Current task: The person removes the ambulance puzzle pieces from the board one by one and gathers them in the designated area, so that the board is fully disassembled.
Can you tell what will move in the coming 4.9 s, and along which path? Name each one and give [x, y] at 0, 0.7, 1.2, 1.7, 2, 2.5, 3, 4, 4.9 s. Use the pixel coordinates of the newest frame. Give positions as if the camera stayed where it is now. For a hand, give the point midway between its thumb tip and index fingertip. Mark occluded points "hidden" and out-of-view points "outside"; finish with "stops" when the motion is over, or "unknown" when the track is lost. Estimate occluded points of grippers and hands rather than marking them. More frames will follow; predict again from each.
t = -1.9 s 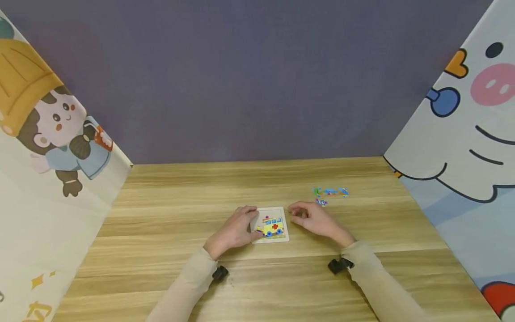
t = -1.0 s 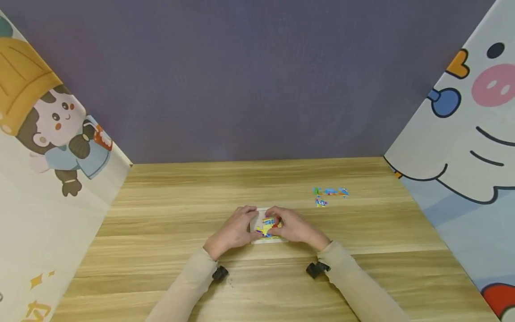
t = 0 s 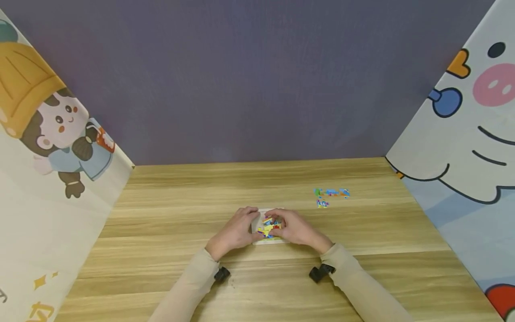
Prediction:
ambulance cab window puzzle piece: [270, 224] [275, 221] [283, 218] [296, 215] [308, 212] [333, 203] stops
right hand: [268, 227] [275, 223] [284, 221] [297, 217] [310, 214] [336, 204] [339, 205] [336, 205] [316, 215]

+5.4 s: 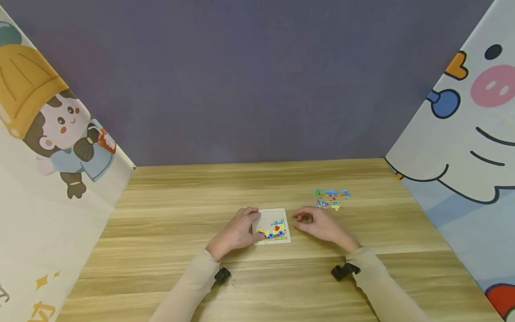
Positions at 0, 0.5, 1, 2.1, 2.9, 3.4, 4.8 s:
red cross puzzle piece: [278, 225] [278, 226] [278, 225] [286, 222] [302, 215] [319, 208] [347, 205]
right hand: [296, 223] [283, 229] [282, 230] [288, 226] [306, 217] [323, 211] [352, 206]

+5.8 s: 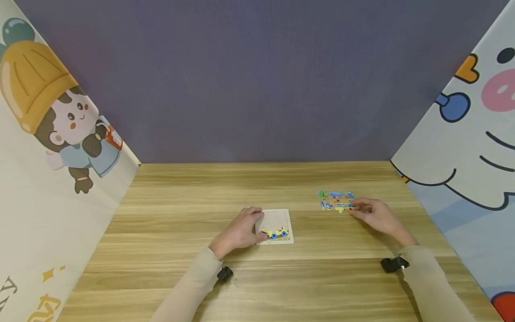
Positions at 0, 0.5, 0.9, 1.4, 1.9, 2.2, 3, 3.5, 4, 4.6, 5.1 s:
ambulance front bumper puzzle piece: [265, 233] [265, 233] [265, 233] [265, 233] [266, 233] [266, 235] [266, 236] [272, 230] [289, 225] [308, 222] [325, 220]
right hand: [353, 210] [341, 214] [325, 221] [301, 229] [273, 237] [268, 239] [268, 238] [275, 231] [293, 226] [314, 221] [332, 218]

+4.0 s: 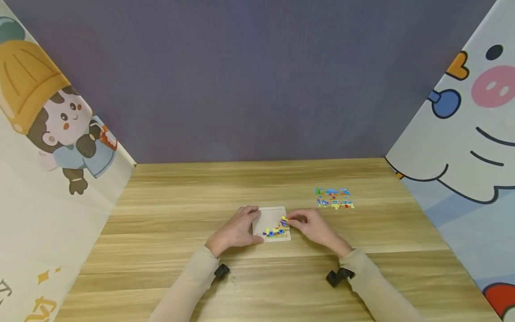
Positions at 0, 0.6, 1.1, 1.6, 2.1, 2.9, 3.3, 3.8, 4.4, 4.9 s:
ambulance front bumper puzzle piece: [285, 223] [304, 220] [321, 217] [327, 216] stops
right hand: [289, 223] [310, 219] [327, 215] [334, 215] [332, 213] [332, 213] [322, 216] [301, 225] [278, 233] [275, 235]

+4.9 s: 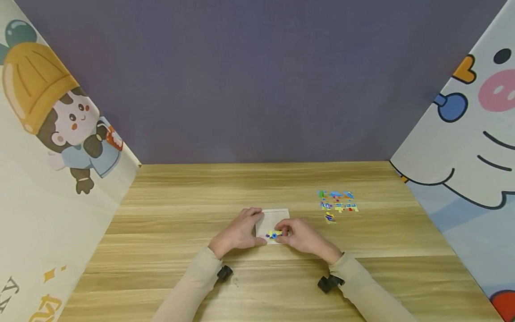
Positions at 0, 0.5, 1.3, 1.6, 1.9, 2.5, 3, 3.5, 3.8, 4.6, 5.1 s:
ambulance front wheel puzzle piece: [274, 235] [274, 235] [274, 233] [275, 233] [274, 233] [275, 233] [280, 233] [290, 230] [297, 230] [322, 219] [339, 216]
right hand: [278, 237] [278, 238] [279, 238] [281, 239] [280, 239] [281, 238] [287, 233] [298, 230] [305, 229] [331, 221] [348, 218]

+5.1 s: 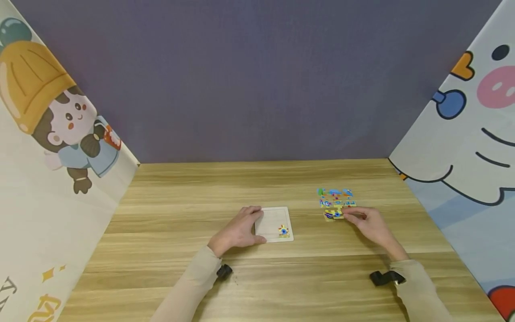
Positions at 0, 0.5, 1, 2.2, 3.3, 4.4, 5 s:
right hand: [347, 215] [355, 217] [353, 218] [338, 219] [299, 229] [284, 233] [283, 234]

